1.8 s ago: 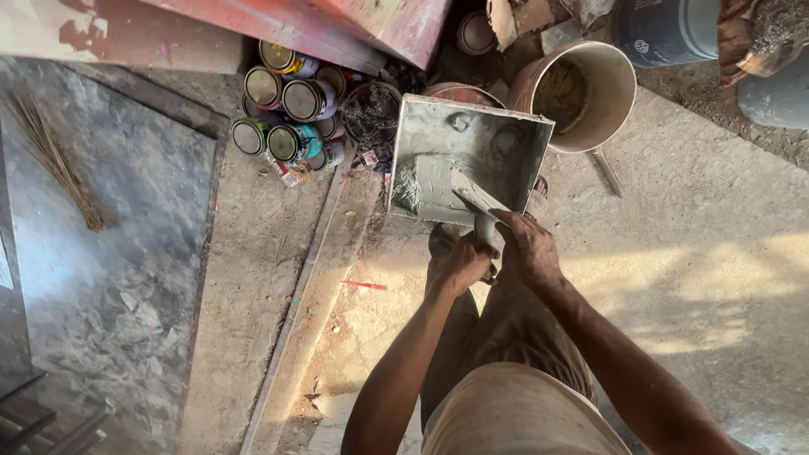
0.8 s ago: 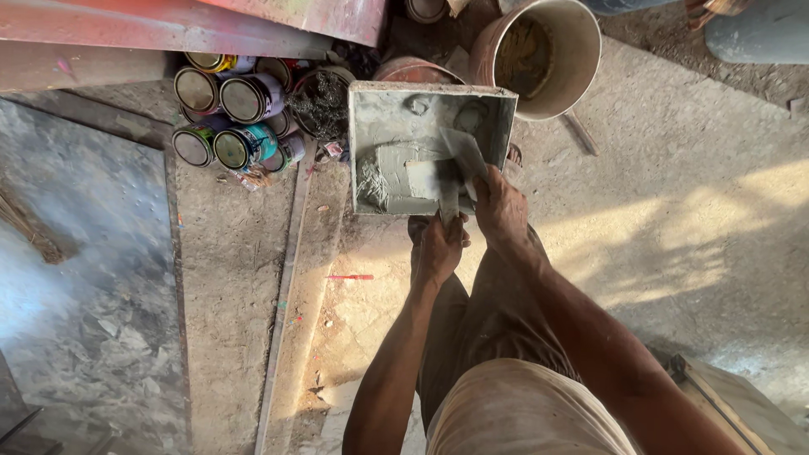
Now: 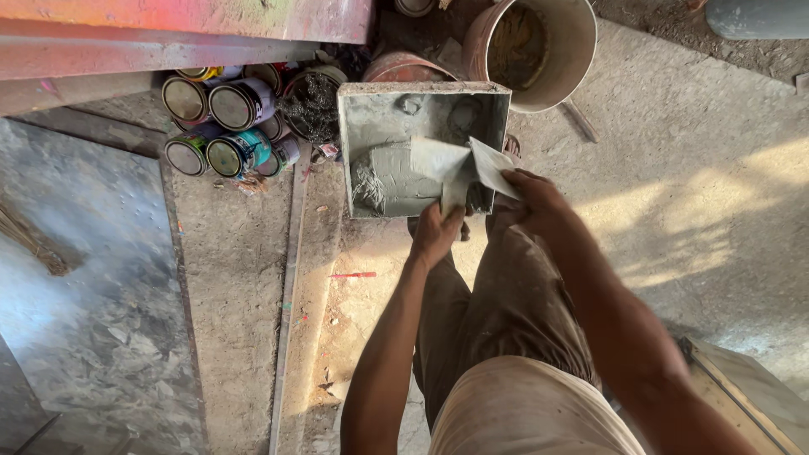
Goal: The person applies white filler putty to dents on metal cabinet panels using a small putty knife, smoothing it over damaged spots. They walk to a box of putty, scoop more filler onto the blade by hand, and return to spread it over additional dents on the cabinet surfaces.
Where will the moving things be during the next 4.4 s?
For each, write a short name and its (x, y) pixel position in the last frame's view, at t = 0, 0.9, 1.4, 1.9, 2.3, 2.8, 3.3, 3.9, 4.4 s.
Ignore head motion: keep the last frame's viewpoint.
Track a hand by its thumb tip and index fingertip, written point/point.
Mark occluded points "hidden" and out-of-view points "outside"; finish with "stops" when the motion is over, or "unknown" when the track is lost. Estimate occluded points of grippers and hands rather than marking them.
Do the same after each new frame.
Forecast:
wide T-shaped putty knife: (454, 173) (438, 173) (449, 184) (425, 154) (443, 158) (471, 217) (447, 217) (409, 196) (442, 198)
flat rectangular metal scraper plate: (496, 169) (454, 157) (508, 140) (457, 177) (483, 181) (473, 122) (488, 119) stops
left hand: (463, 205)/(466, 209) (460, 214)/(459, 204) (452, 195)/(429, 172) (459, 189)/(408, 178) (460, 211)/(429, 178) (452, 255)/(440, 216) (445, 252)/(445, 253) (359, 241)/(376, 226) (352, 244)/(371, 230)
right hand: (507, 168)/(502, 169) (460, 183)/(449, 166) (515, 161)/(516, 151) (476, 213)/(466, 185) (499, 197)/(485, 179) (493, 129)/(488, 109) (484, 203)/(489, 188) (421, 212)/(413, 197) (433, 201)/(424, 183)

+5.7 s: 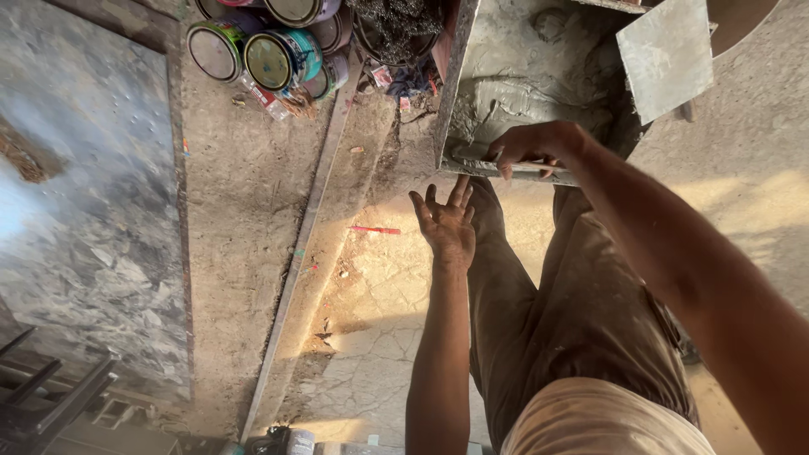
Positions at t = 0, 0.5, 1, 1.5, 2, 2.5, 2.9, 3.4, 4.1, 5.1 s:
wide T-shaped putty knife: (506, 161) (572, 181) (605, 192) outside outside outside outside outside outside outside
left hand: (411, 198)/(432, 185) (409, 187)/(409, 182) (480, 205)/(484, 201) (679, 201)/(667, 199) outside outside outside outside outside outside
right hand: (509, 182)/(486, 160) (577, 187)/(550, 163) (622, 202)/(586, 169) outside outside outside outside outside outside outside

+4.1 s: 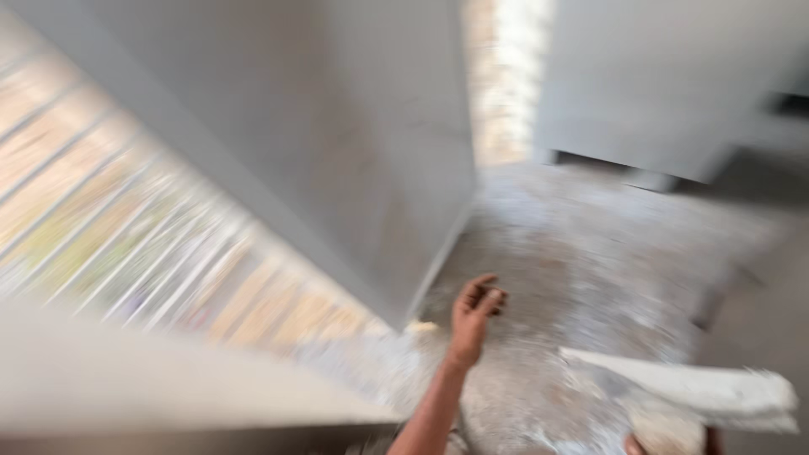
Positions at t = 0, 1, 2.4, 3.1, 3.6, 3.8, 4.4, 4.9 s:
wide T-shaped putty knife: (676, 401) outside hidden hidden hidden hidden outside outside
left hand: (498, 294)/(498, 279) outside unknown
right hand: (645, 404)/(634, 360) outside unknown

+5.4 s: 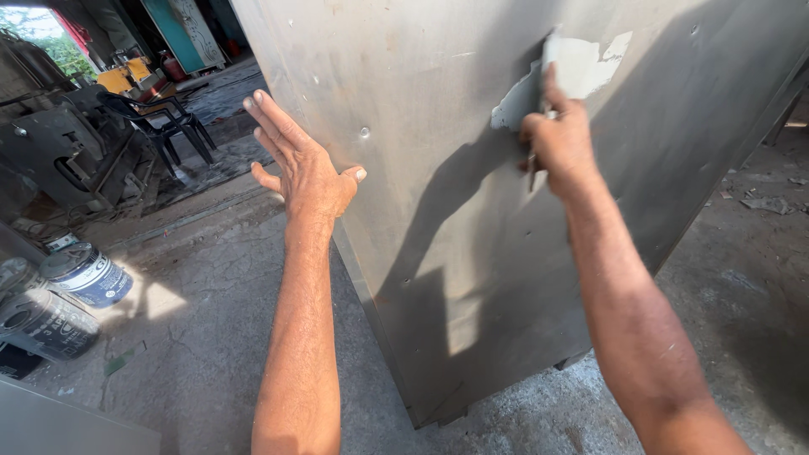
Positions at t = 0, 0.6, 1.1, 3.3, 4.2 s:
wide T-shaped putty knife: (545, 95) (394, 128) (380, 129) outside (650, 121)
left hand: (358, 169)/(263, 97) (346, 195)/(261, 160) (350, 193)/(259, 168) (534, 28)/outside (503, 29)/outside
right hand: (529, 129)/(547, 70) (411, 192)/(372, 151) (418, 171)/(383, 161) outside (648, 151)/(640, 110)

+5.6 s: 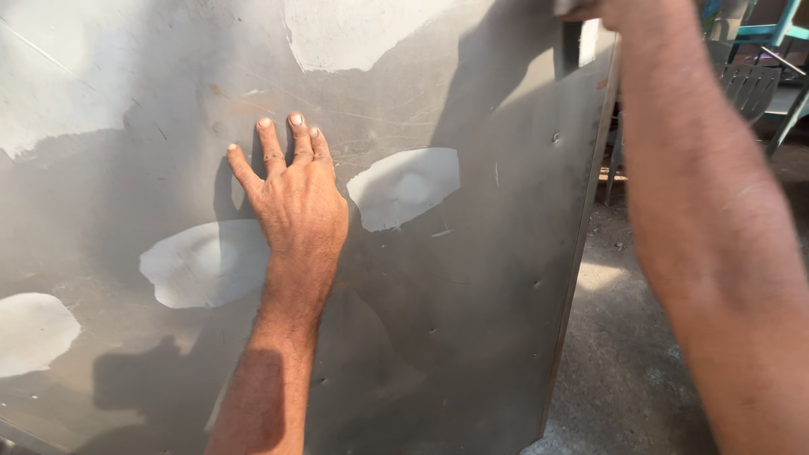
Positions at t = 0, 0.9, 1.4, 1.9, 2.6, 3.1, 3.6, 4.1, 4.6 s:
wide T-shaped putty knife: (575, 10) (575, 95) (510, 176) (538, 166) (587, 198) (517, 319) (448, 323) (513, 313) (403, 370)
left hand: (306, 179)/(310, 134) (298, 178)/(307, 139) (296, 176)/(306, 135) (297, 182)/(311, 133) (290, 190)/(309, 137) unknown
right hand: (531, 20)/outside (569, 84)/(562, 42) (501, 189)/(522, 137) (529, 182)/(537, 133) (582, 213)/(579, 177) (520, 361)/(517, 314) (434, 354)/(417, 333) (492, 345)/(514, 308) (402, 415)/(391, 367)

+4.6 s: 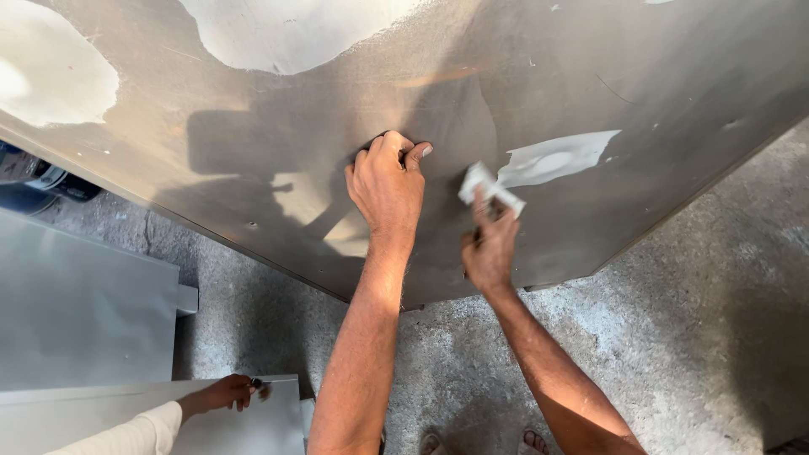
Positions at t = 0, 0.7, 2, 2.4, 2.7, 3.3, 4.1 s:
wide T-shaped putty knife: (492, 195) (734, 159) (658, 221) (504, 255) (444, 214) (507, 196) (407, 262)
left hand: (424, 146)/(407, 159) (444, 146)/(403, 146) (436, 146)/(396, 149) (324, 202)/(307, 182) (271, 212)/(244, 176) (300, 209)/(283, 158) (280, 215)/(273, 184)
right hand: (479, 237)/(480, 188) (707, 181)/(767, 128) (645, 229)/(664, 201) (504, 295)/(489, 262) (438, 252)/(417, 230) (488, 226)/(520, 186) (398, 294)/(396, 256)

